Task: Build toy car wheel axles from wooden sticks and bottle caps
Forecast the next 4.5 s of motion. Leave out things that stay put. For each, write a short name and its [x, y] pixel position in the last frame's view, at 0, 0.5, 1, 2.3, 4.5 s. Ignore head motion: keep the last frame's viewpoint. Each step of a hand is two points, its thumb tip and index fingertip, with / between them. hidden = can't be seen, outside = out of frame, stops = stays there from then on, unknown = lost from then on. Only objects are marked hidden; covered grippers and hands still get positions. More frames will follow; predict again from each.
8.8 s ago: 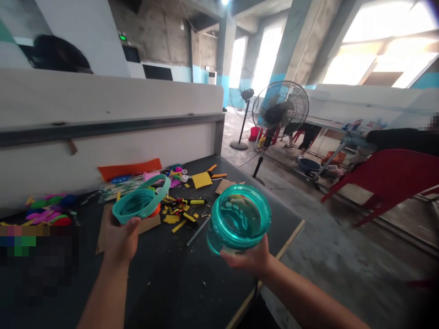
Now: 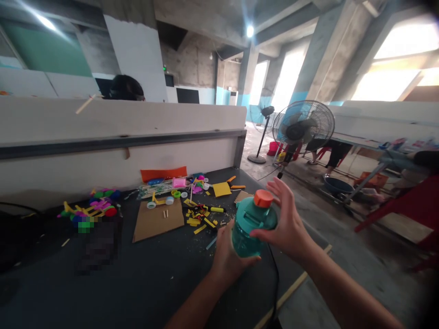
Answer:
teal water bottle: [247, 236] [242, 210] [218, 160] [219, 165] [219, 165]
teal bottle lid with orange cap and strap: [258, 209] [251, 172] [223, 141] [220, 146] [220, 146]
left hand: [256, 257]/[239, 222] [209, 227]/[206, 215] [208, 226]/[207, 216] [211, 225]/[209, 216] unknown
right hand: [248, 232]/[270, 184] [243, 192]/[251, 174] [214, 153]/[226, 145] [246, 242]/[244, 224] outside

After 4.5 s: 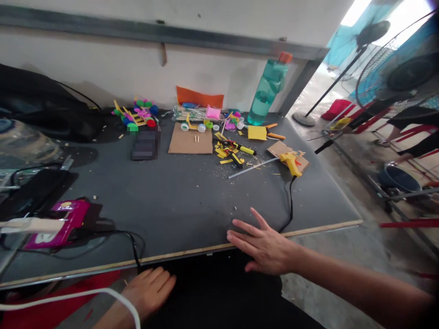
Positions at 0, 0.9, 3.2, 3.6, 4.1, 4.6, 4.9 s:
pair of short wooden sticks: [196, 139] [196, 139] [196, 139] [196, 139] [190, 139] [202, 145] [203, 145]
right hand: [247, 266]/[231, 237] [219, 187]/[216, 162] [175, 149]/[175, 127] [200, 140]/[196, 135] [194, 141]/[190, 138] [205, 149]/[199, 140] [205, 151]/[200, 138]

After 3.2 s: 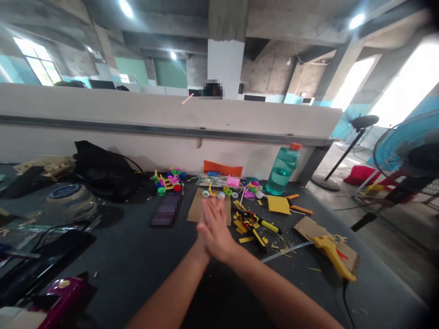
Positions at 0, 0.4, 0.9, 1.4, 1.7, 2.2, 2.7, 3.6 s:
pair of short wooden sticks: [216, 207] [216, 207] [211, 207] [224, 218] stops
left hand: [203, 206]/[215, 196] [202, 207]/[208, 212] [205, 206]/[210, 209] [227, 215]/[227, 223] [227, 216]/[226, 225] [225, 215]/[225, 222] stops
right hand: [198, 226]/[202, 202] [221, 210]/[218, 204] [215, 209]/[212, 206] [227, 222]/[222, 213] [226, 225]/[223, 211] [228, 216]/[226, 216] stops

